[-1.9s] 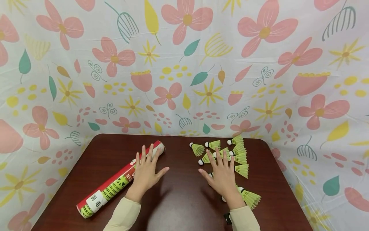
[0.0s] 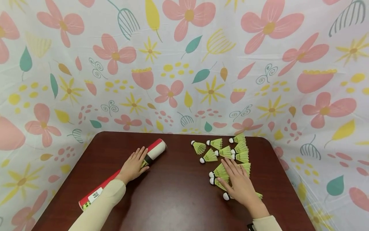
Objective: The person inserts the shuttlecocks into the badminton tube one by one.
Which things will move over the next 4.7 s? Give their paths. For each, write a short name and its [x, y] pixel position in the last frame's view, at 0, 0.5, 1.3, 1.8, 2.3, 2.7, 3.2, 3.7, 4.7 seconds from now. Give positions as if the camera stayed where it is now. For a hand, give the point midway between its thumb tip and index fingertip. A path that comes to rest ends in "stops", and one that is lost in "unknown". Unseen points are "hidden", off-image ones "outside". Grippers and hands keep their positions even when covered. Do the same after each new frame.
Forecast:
red badminton tube: [122, 176] [122, 176] [123, 175] [125, 175] [126, 175] [126, 175] [127, 176] [129, 177] [132, 175]
left hand: [154, 158] [153, 159] [154, 159] [156, 160] [158, 161] [157, 162] [159, 163] [159, 164] [162, 165]
right hand: [226, 170] [230, 170] [230, 157] [225, 146] [221, 147] [220, 151] [220, 156] [221, 156] [219, 151]

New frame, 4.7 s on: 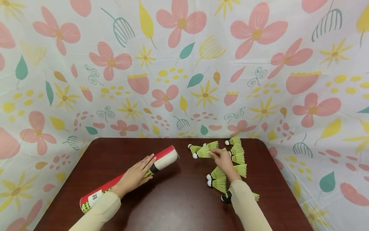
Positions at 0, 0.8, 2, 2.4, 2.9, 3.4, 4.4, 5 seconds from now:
red badminton tube: [129, 178] [133, 178] [138, 177] [137, 178] [136, 179] [134, 178] stops
yellow shuttlecock: [202, 153] [193, 150] [184, 152] [183, 153] hidden hidden hidden hidden
right hand: [215, 153] [206, 150] [193, 155] [191, 158] [190, 161] [201, 147] [199, 152] [201, 151]

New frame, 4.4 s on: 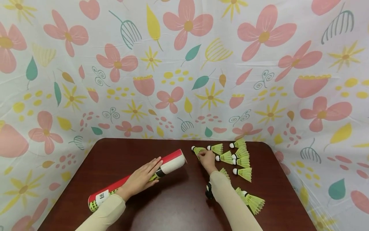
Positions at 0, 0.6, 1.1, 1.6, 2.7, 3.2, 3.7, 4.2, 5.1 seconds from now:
yellow shuttlecock: [198, 151] [195, 152] [192, 150] [192, 150] [185, 154] hidden hidden hidden hidden
right hand: [203, 154] [205, 153] [205, 150] [205, 152] [194, 158] [191, 159] [196, 156] [210, 155] [230, 167]

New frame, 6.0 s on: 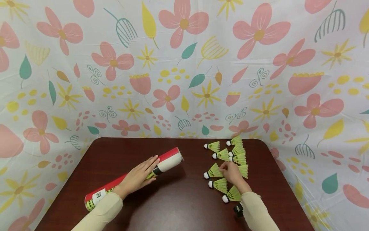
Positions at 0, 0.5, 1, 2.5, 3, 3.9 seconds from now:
yellow shuttlecock: [213, 171] [208, 162] [201, 155] [188, 158] hidden hidden
left hand: [162, 170] [163, 170] [165, 171] [169, 173] stops
right hand: [226, 170] [221, 163] [215, 157] [196, 160] [194, 162] [202, 161]

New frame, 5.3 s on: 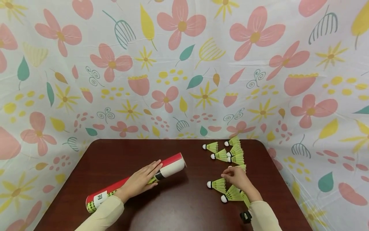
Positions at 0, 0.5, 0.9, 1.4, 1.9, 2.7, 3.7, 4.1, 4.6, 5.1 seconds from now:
yellow shuttlecock: [217, 185] [216, 183] [212, 176] [206, 164] [197, 160] [190, 163] [189, 163] hidden hidden hidden
right hand: [228, 176] [224, 176] [220, 169] [217, 160] [209, 156] [197, 159] [195, 162] [193, 164] [197, 163] [211, 160]

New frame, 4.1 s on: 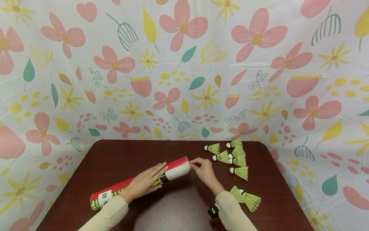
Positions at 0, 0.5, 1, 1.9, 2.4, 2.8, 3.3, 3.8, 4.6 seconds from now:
yellow shuttlecock: [250, 200] [250, 200] [250, 200] [250, 200] [250, 200] [250, 200] [250, 199] [249, 195] [244, 179]
right hand: [195, 165] [199, 164] [213, 162] [247, 172] [261, 184] [265, 195] [263, 198] [261, 191] [257, 173]

